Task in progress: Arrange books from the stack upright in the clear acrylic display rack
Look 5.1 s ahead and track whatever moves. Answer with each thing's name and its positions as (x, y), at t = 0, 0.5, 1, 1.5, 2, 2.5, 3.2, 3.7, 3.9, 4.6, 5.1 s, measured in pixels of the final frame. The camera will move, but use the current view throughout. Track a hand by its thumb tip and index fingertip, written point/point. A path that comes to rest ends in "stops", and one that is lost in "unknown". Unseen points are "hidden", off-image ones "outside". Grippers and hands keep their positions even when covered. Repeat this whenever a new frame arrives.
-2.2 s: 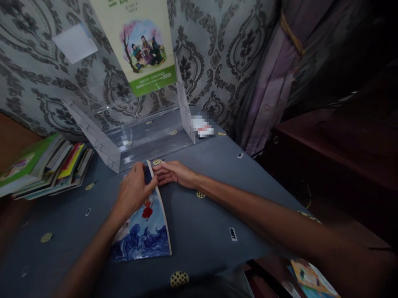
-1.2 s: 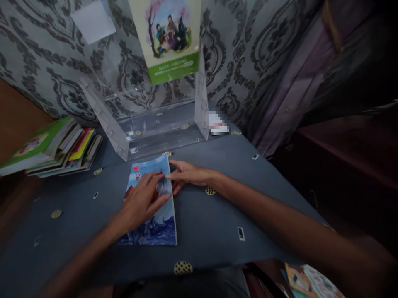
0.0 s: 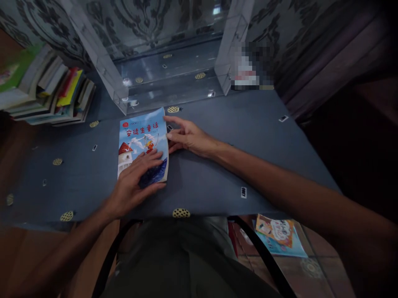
left hand: (164, 183)/(166, 160) (170, 180)/(174, 169) (166, 181)/(176, 170) (153, 178)/(167, 169) (158, 130)/(168, 122) (149, 123)/(157, 112) (133, 128)/(138, 120) (129, 128)/(134, 121) (124, 126)/(127, 122) (114, 122)/(112, 117) (118, 123)/(126, 123)
right hand: (163, 136)/(160, 118) (167, 139)/(162, 136) (168, 139)/(163, 139) (165, 185)/(149, 144) (164, 185)/(153, 135) (153, 156)/(152, 128) (157, 155)/(157, 120) (169, 187)/(157, 141) (173, 189)/(155, 143) (174, 188)/(156, 144) (174, 182)/(157, 138)

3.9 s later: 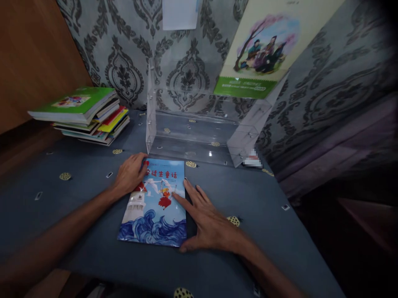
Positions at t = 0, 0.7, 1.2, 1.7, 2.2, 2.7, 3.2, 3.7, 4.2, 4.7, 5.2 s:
blue fairy tale book: (156, 199) (156, 199) (157, 196) (169, 186) (192, 167) (183, 167) (192, 168) outside hidden outside outside
left hand: (146, 163)/(149, 160) (139, 157)/(139, 152) (147, 163)/(151, 163) (147, 150)/(155, 156) (153, 133)/(171, 137) (162, 172)/(164, 173) (164, 173)/(160, 176) (262, 7)/(235, 52) outside outside outside
right hand: (178, 252)/(171, 191) (179, 253)/(172, 193) (181, 244)/(175, 188) (190, 211)/(179, 187) (212, 195)/(198, 194) (215, 188)/(216, 187) (228, 178)/(219, 174) unknown

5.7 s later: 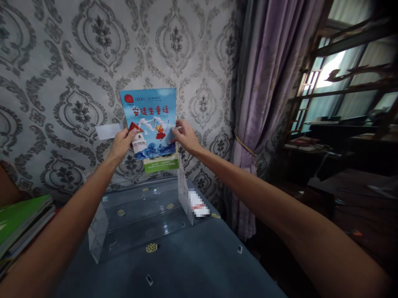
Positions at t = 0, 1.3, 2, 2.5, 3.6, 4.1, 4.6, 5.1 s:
blue fairy tale book: (151, 124) (154, 138) (158, 145) stops
left hand: (137, 128)/(139, 131) (143, 139)/(143, 138) (147, 148)/(146, 146) (145, 146)/(145, 150) stops
right hand: (169, 128)/(171, 126) (173, 139)/(173, 137) (176, 147)/(174, 141) (174, 143)/(173, 145) (175, 143)/(173, 146) (175, 140)/(174, 147) (178, 139)/(175, 146) (174, 193)/(170, 197)

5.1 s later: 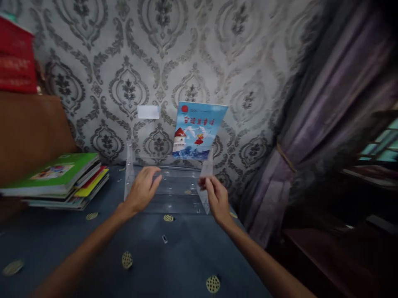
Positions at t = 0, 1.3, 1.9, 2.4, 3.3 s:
bright green Journey to the West book: (55, 172) (55, 172) (55, 172) (58, 171) (53, 164)
left hand: (159, 174)/(161, 171) (63, 186)/(61, 174) (50, 188)/(67, 174) (44, 189)/(59, 174) (36, 169)/(29, 177)
right hand: (206, 178)/(199, 182) (142, 242)/(140, 245) (143, 243)/(140, 247) (143, 244)/(140, 249) (145, 245)/(141, 251)

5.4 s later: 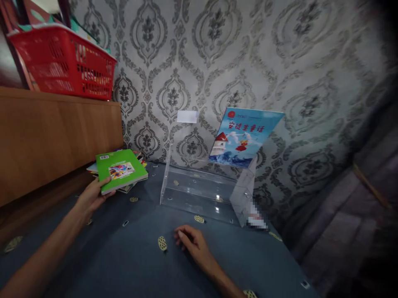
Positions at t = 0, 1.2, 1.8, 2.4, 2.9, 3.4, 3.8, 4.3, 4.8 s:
bright green Journey to the West book: (121, 170) (132, 211) (153, 241) (179, 246) (193, 249) (190, 249) (192, 250) (192, 251) (194, 273)
left hand: (113, 179)/(111, 175) (114, 200)/(114, 193) (132, 217)/(126, 222) (151, 229)/(147, 230) (191, 236)/(191, 226) (189, 233)/(190, 221) (187, 231)/(186, 218) (187, 231)/(186, 218) (187, 246)/(185, 231)
right hand: (178, 230)/(173, 233) (159, 208)/(156, 209) (181, 216)/(182, 217) (204, 219)/(207, 217) (211, 228)/(208, 218) (198, 241)/(200, 223) (210, 241)/(212, 220) (212, 242)/(211, 223) (214, 259)/(212, 233)

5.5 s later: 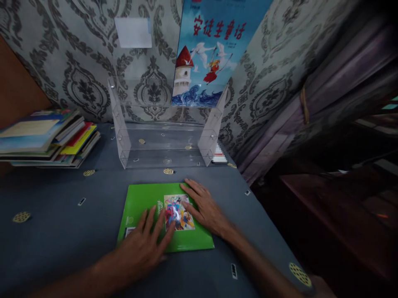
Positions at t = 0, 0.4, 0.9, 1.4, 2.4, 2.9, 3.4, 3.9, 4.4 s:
bright green Journey to the West book: (165, 216) (164, 212) (173, 180) (162, 174) (169, 201) (169, 205) stops
left hand: (163, 254)/(175, 222) (160, 242)/(170, 226) (156, 176)/(148, 182) (136, 160)/(132, 171) (146, 177)/(149, 175) (142, 181)/(147, 173) (148, 185)/(150, 174) (148, 185)/(153, 176) (153, 190)/(158, 184)
right hand: (183, 202)/(179, 186) (189, 197)/(180, 190) (197, 196)/(192, 188) (192, 184)/(190, 181) (182, 177)/(183, 185) (189, 176)/(195, 189) (170, 182)/(165, 172) (178, 177)/(172, 170) (179, 177)/(173, 171)

